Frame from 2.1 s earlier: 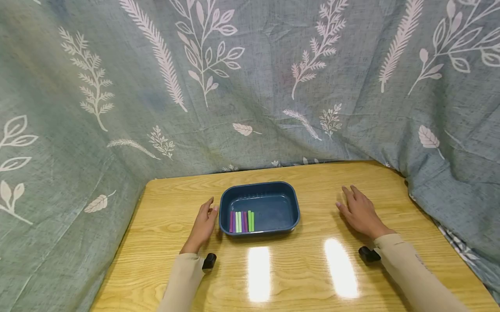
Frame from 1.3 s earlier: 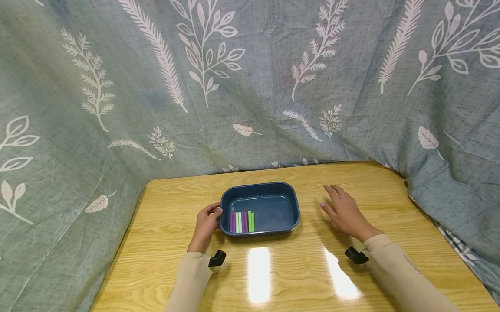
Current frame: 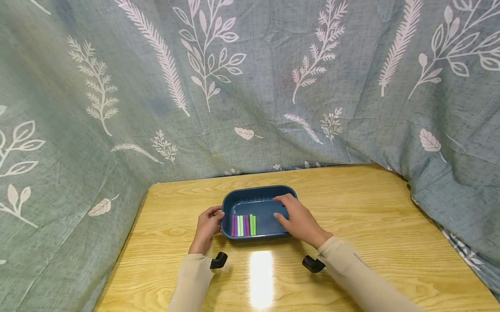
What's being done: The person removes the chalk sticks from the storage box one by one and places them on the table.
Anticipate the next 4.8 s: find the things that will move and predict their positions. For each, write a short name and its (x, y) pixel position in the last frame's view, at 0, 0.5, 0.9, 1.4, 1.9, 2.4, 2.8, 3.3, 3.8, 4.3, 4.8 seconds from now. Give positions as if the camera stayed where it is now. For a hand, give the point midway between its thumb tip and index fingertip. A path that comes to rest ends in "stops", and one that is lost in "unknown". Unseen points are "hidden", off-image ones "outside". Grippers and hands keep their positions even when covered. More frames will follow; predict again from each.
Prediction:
green chalk stick: (255, 225) (255, 225) (255, 225) (255, 225) (255, 225) (255, 225) (257, 223) (264, 214) (286, 202) (306, 202) (320, 212)
right hand: (267, 209) (257, 211) (253, 214) (250, 217) (248, 221) (249, 220) (250, 217) (257, 207) (280, 194) (301, 194) (315, 204)

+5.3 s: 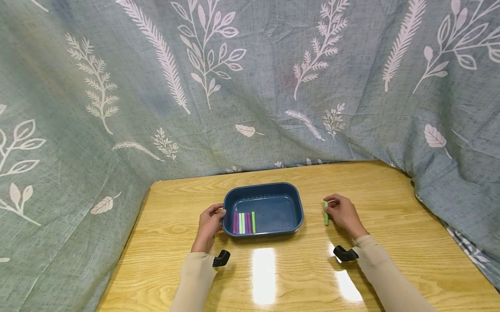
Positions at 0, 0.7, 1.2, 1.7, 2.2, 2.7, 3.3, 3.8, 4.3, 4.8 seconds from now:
right hand: (319, 206) (320, 206) (317, 201) (304, 196) (289, 195) (271, 200) (255, 208) (249, 211) (248, 215) (247, 219)

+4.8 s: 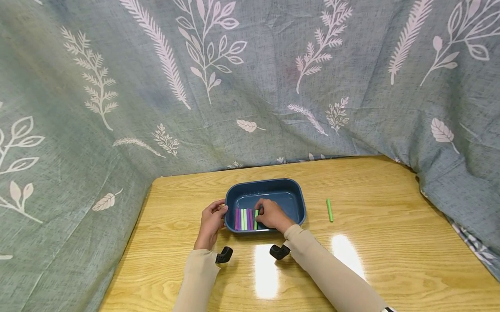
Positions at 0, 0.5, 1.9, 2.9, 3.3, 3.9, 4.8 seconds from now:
green chalk stick: (256, 219) (257, 219) (312, 195) (338, 209) (338, 209) (332, 209) (332, 209)
right hand: (249, 216) (249, 213) (306, 184) (331, 198) (332, 199) (331, 198) (304, 189)

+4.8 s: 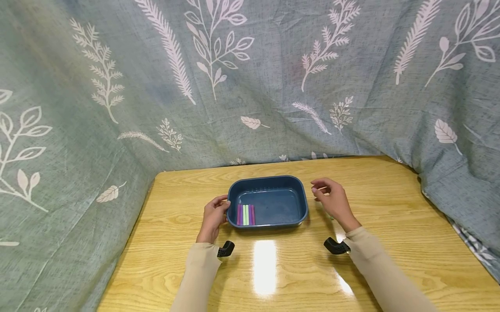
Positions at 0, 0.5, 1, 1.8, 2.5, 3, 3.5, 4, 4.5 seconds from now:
magenta-purple chalk stick: (253, 215) (253, 215) (253, 215) (253, 215) (253, 215) (253, 215) (254, 215) (256, 206) (279, 198)
right hand: (307, 187) (288, 188) (266, 195) (245, 200) (246, 207) (247, 211) (248, 211) (249, 201) (273, 192)

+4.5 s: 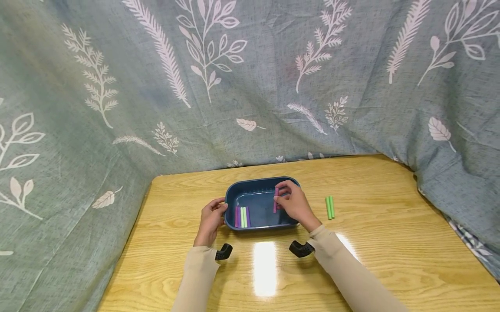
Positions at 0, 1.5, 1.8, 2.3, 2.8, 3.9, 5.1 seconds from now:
magenta-purple chalk stick: (276, 199) (341, 205) (341, 206) (335, 207) stops
right hand: (270, 193) (335, 198) (335, 200) (334, 199) (321, 191) (273, 192) (242, 201)

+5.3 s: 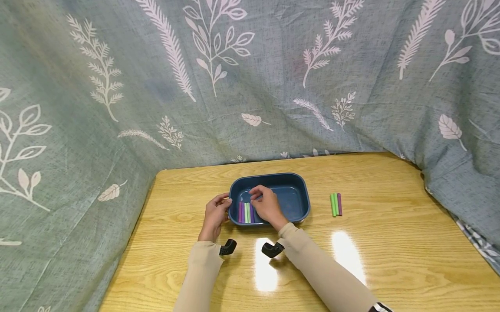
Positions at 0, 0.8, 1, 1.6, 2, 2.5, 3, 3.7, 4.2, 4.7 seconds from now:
violet chalk stick: (252, 212) (252, 212) (253, 214) (254, 213) (255, 212) (255, 203) (272, 196) (301, 194) (331, 196) (348, 202)
right hand: (245, 198) (245, 206) (245, 209) (248, 209) (248, 206) (249, 195) (265, 188) (296, 185) (327, 187) (342, 194)

